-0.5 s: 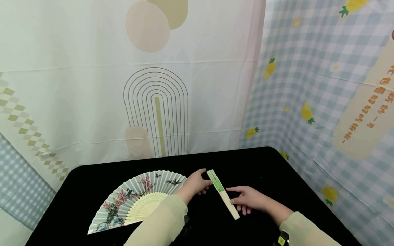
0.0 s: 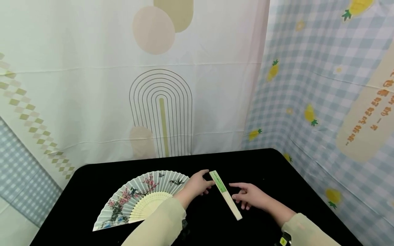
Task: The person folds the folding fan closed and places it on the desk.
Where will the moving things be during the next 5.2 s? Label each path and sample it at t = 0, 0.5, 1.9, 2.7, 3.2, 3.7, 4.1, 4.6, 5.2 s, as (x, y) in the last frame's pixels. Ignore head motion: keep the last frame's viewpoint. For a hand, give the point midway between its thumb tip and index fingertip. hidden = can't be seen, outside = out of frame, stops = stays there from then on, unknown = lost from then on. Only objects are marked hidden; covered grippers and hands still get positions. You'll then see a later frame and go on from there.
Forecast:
left hand: (213, 175) (209, 175) (174, 182) (151, 190) (140, 194) (131, 198) (120, 201) (112, 207) (111, 211)
right hand: (232, 189) (230, 183) (206, 181) (195, 185) (191, 185) (190, 183) (187, 182) stops

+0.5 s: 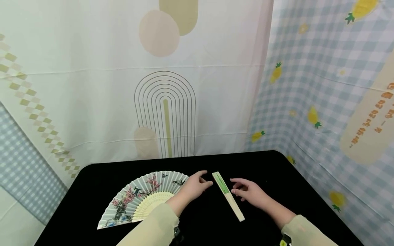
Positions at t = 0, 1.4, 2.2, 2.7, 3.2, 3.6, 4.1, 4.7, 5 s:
left hand: (212, 176) (177, 182) (154, 190) (144, 194) (135, 197) (124, 200) (116, 206) (114, 210) (115, 211)
right hand: (232, 184) (209, 182) (197, 185) (194, 185) (193, 183) (190, 182) stops

